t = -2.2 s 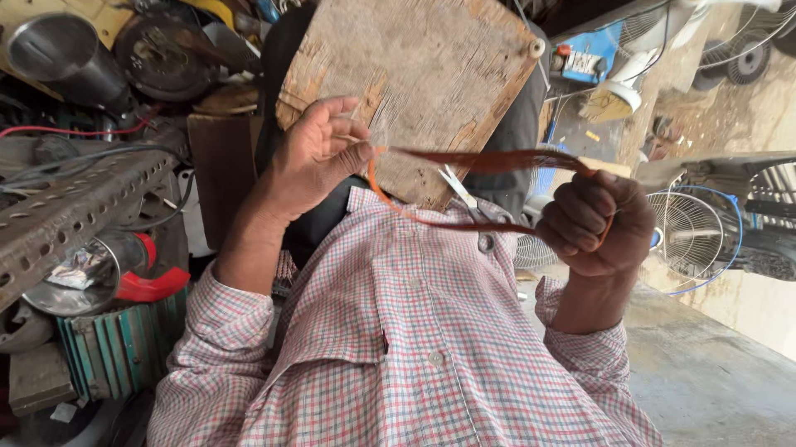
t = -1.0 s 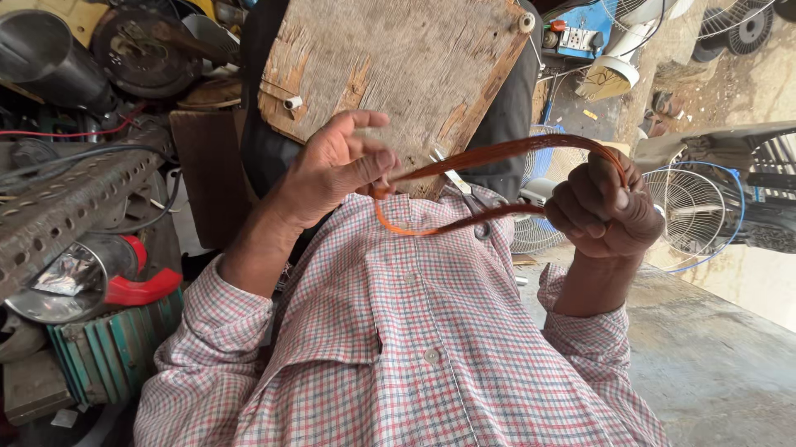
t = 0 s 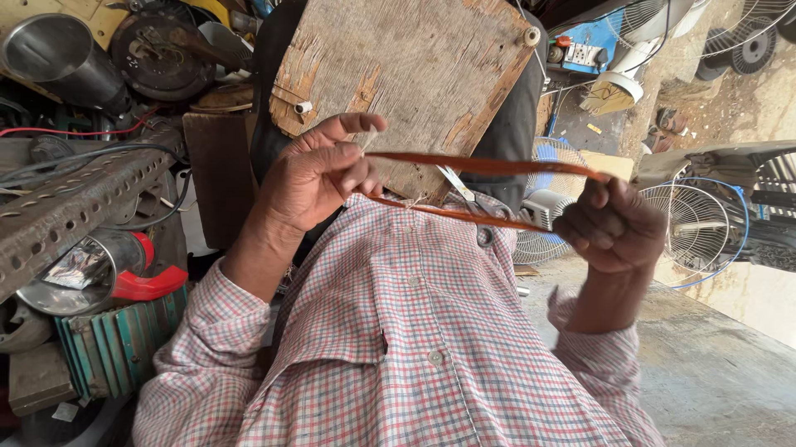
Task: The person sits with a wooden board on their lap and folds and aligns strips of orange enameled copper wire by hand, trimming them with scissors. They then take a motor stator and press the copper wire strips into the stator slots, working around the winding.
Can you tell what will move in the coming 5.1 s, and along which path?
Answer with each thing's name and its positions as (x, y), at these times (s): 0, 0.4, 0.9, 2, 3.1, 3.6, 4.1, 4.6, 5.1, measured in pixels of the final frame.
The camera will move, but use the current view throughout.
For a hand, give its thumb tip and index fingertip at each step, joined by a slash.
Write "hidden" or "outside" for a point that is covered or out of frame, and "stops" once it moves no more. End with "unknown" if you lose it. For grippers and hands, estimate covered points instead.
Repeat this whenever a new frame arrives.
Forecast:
orange copper wire coil: (485, 165) (487, 195) (434, 188) (429, 173) (432, 174) (437, 203) (464, 236) (461, 236) (456, 239)
left hand: (357, 148)/(383, 129) (416, 192)/(425, 173) (406, 186)/(408, 156) (417, 181)/(401, 183) (415, 182)/(403, 169) (419, 190)/(421, 176) (425, 218)/(414, 195) (426, 222)/(408, 168) (417, 238)/(399, 150)
right hand: (629, 186)/(609, 203) (575, 200)/(565, 196) (441, 197)/(442, 183) (433, 182)/(435, 174) (433, 185)/(435, 176) (442, 197)/(420, 183) (423, 223)/(395, 227) (416, 219)/(394, 191) (420, 222)/(409, 209)

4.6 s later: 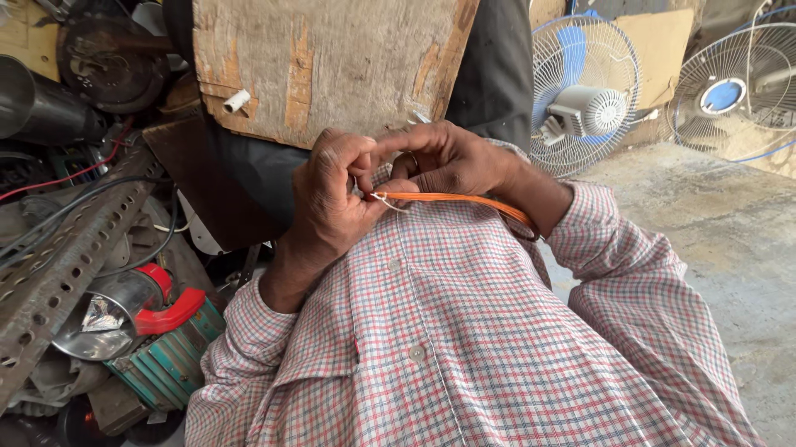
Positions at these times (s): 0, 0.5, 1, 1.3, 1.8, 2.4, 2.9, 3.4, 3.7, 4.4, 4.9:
orange copper wire coil: (458, 197) (455, 200) (424, 175) (459, 161) (413, 193) (458, 119) (476, 158) (467, 174) (463, 179) (479, 205) (455, 179)
left hand: (417, 189)/(376, 138) (413, 206)/(366, 113) (409, 200)/(394, 163) (401, 186)/(394, 173) (384, 178)/(382, 175) (398, 199)/(391, 190) (411, 237)/(405, 226) (419, 240)/(414, 221) (422, 243)/(418, 220) (436, 264)/(440, 242) (427, 223)/(421, 192)
right hand: (404, 191)/(371, 165) (410, 191)/(394, 181) (425, 170)/(422, 161) (450, 127)/(449, 87) (402, 176)/(402, 154) (460, 161)/(509, 86) (497, 156)/(508, 136) (459, 222)/(452, 137) (468, 243)/(430, 142) (458, 179)/(441, 179) (412, 145)/(403, 137)

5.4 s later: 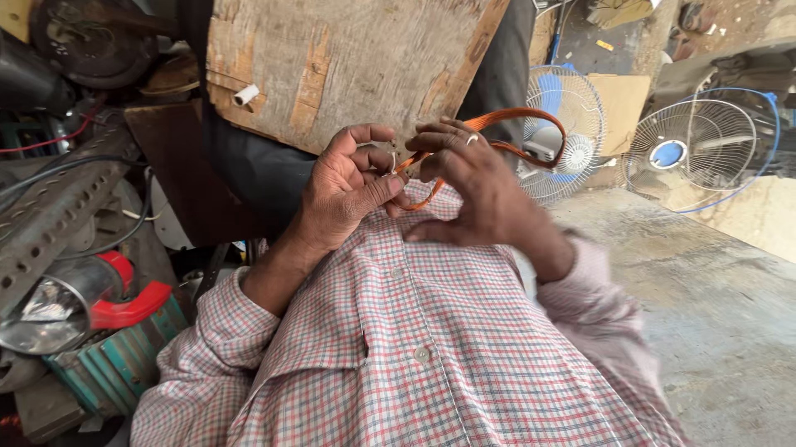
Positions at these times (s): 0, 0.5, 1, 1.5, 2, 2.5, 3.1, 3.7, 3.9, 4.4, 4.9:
orange copper wire coil: (479, 127) (509, 171) (501, 164) (510, 191) (561, 162) (560, 170) (576, 206) (541, 153) (555, 175) (591, 136) (510, 140)
ring-shaped slotted metal motor stator: hidden hidden hidden hidden outside hidden (409, 84) (421, 110) (433, 129) (421, 110) (419, 112)
left hand: (396, 180)/(391, 135) (393, 165)/(393, 134) (403, 180)/(395, 132) (401, 177)/(413, 159) outside outside (370, 97)/(390, 80) (440, 155)/(423, 127) (430, 157)/(411, 120) (410, 134)/(391, 108) (415, 139)/(395, 106)
right hand: (410, 225)/(422, 169) (413, 206)/(417, 185) (410, 195)/(407, 168) (420, 209)/(421, 200) (469, 141)/(475, 135) (478, 140)/(480, 133) (505, 151)/(508, 153) (464, 169)/(452, 173) (472, 185)/(462, 187) (525, 142)/(521, 139) (477, 166)/(486, 157)

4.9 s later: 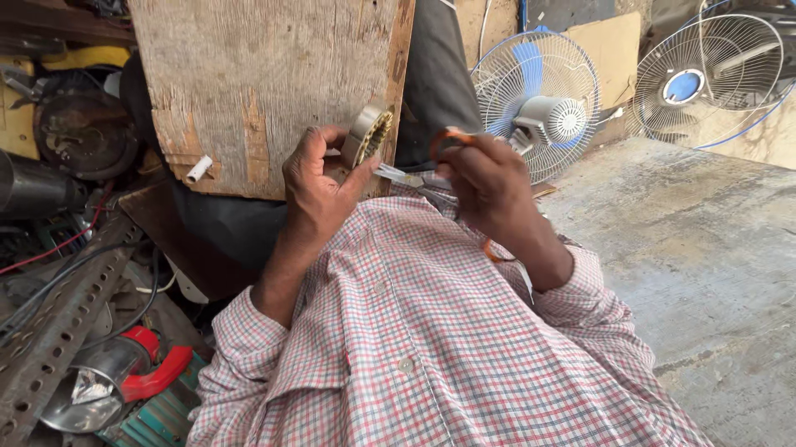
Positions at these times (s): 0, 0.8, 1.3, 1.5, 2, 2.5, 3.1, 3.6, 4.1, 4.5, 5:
orange copper wire coil: (466, 140) (503, 193) (508, 141) (501, 118) (502, 107) (483, 100) (480, 97) (483, 103) (480, 92) (480, 97) (481, 105)
ring-shaped slotted metal motor stator: (369, 137) (370, 144) (383, 148) (389, 145) (387, 145) (385, 146) (379, 143) (377, 147) (381, 149) (375, 148) (372, 156)
left hand: (378, 160)/(349, 134) (371, 187)/(375, 150) (377, 195)/(384, 160) (380, 191)/(384, 161) (386, 188)/(389, 159) (381, 188)/(381, 168) (373, 180)/(381, 149) (391, 187)/(388, 144) (386, 191)/(390, 152) (379, 191)/(388, 147) (378, 191)/(385, 155)
right hand: (440, 173)/(446, 163) (408, 179)/(420, 187) (411, 192)/(419, 185) (417, 183)/(427, 179) (405, 180)/(404, 169) (397, 180)/(403, 180) (393, 181)/(399, 174) (405, 178)/(407, 173) (395, 183)/(395, 179) (396, 184)/(397, 175) (399, 187)/(402, 178)

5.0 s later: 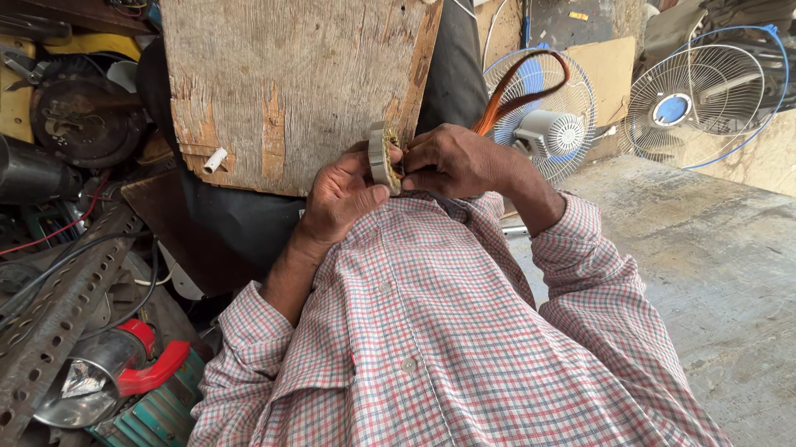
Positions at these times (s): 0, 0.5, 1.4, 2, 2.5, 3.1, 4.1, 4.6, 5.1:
orange copper wire coil: (491, 114) (499, 132) (497, 135) (509, 140) (502, 166) (553, 204) (502, 209) (502, 191) (492, 159)
ring-shaped slotted metal motor stator: (386, 158) (415, 158) (414, 164) (385, 168) (375, 169) (397, 193) (383, 218) (376, 208) (373, 186)
left hand: (388, 192)/(396, 157) (422, 196)/(409, 158) (364, 150)/(360, 131) (366, 172)/(379, 162) (355, 167)/(357, 158) (383, 205)/(391, 193) (371, 226)/(367, 210) (374, 217)/(367, 194) (370, 197)/(361, 175)
right hand: (406, 190)/(409, 182) (421, 190)/(411, 173) (427, 188)/(418, 177) (398, 183)/(397, 173) (397, 188)/(399, 179) (420, 224)/(437, 226) (420, 235)/(411, 214) (410, 221)/(407, 203) (400, 204)/(399, 187)

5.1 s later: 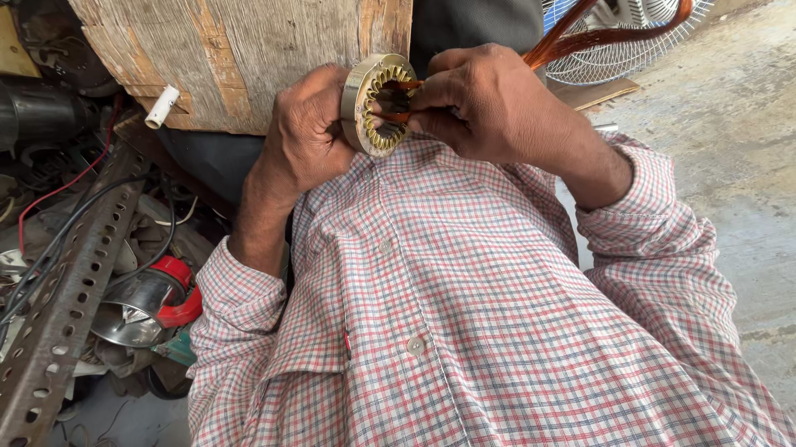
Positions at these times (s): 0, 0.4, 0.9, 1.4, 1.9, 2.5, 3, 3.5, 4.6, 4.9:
orange copper wire coil: (541, 53) (540, 51) (545, 28) (560, 78) (539, 131) (537, 126) (538, 121) (544, 110) (551, 96) (550, 96)
ring-shaped slotted metal motor stator: (379, 104) (379, 100) (384, 75) (392, 109) (386, 140) (383, 138) (390, 135) (395, 132) stops
left hand: (378, 119)/(363, 91) (371, 113)/(360, 96) (364, 91)/(347, 92) (353, 119)/(367, 108) (362, 144)/(371, 128) (385, 149)/(372, 127) (379, 138)/(377, 120) (397, 139)/(389, 122) (394, 136)/(389, 124) (395, 123)/(387, 103)
right hand: (412, 129)/(411, 105) (414, 123)/(412, 99) (420, 100)/(423, 88) (425, 135)/(421, 120) (425, 167)/(417, 148) (425, 161)/(415, 142) (419, 152)/(415, 135) (421, 155)/(418, 136) (433, 155)/(424, 135) (436, 151)/(421, 135)

